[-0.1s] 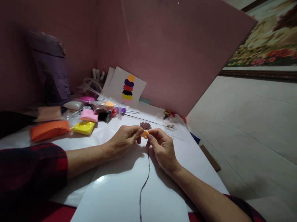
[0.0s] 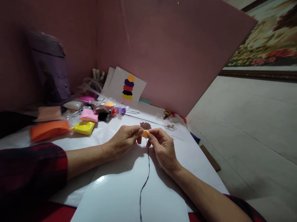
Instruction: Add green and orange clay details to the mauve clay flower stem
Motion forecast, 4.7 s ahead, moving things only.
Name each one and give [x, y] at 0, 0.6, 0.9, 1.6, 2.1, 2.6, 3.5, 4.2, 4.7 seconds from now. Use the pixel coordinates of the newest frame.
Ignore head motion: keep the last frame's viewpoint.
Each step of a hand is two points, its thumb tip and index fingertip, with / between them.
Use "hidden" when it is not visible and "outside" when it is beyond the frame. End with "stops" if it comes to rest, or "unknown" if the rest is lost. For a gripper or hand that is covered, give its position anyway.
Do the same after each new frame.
left hand: [145, 130]/[141, 142] [145, 137]/[145, 139] [144, 135]/[143, 139] [144, 134]/[139, 140] [144, 133]/[141, 140] [143, 134]/[141, 140] [144, 133]/[142, 140] [145, 133]/[142, 142] [146, 129]/[139, 143]
right hand: [148, 133]/[147, 135] [148, 134]/[145, 135] [147, 134]/[145, 134] [148, 134]/[145, 134] [146, 135]/[144, 135] [146, 135]/[144, 135] [147, 135]/[147, 127] [146, 139]/[144, 130] [145, 135]/[144, 136]

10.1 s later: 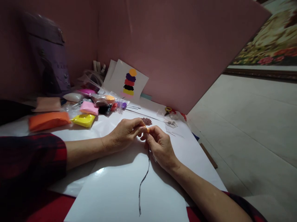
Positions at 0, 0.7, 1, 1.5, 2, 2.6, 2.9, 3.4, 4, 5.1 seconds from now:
left hand: [146, 127]/[144, 133] [145, 128]/[144, 131] [143, 126]/[143, 130] [147, 127]/[144, 128] [148, 129]/[147, 130] [148, 127]/[148, 128] [147, 128]/[145, 128] [147, 128]/[146, 130] stops
right hand: [143, 132]/[144, 136] [144, 131]/[144, 134] [145, 130]/[148, 128] [146, 132]/[145, 128] [146, 132]/[149, 127] [147, 131]/[148, 131] [147, 131]/[148, 127] [147, 132]/[147, 129] stops

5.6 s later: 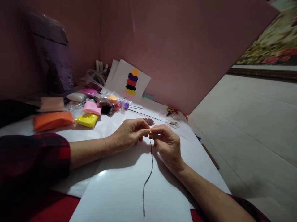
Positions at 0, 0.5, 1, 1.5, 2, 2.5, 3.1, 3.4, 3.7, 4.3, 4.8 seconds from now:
right hand: [151, 134]/[150, 133] [150, 131]/[148, 132] [149, 130]/[149, 129] [150, 131]/[149, 130] [153, 128]/[153, 130] [150, 132]/[149, 132] [149, 133]/[151, 132] [151, 131]/[152, 131] [150, 132]/[152, 130] [152, 130]/[151, 129] [149, 131]/[148, 133]

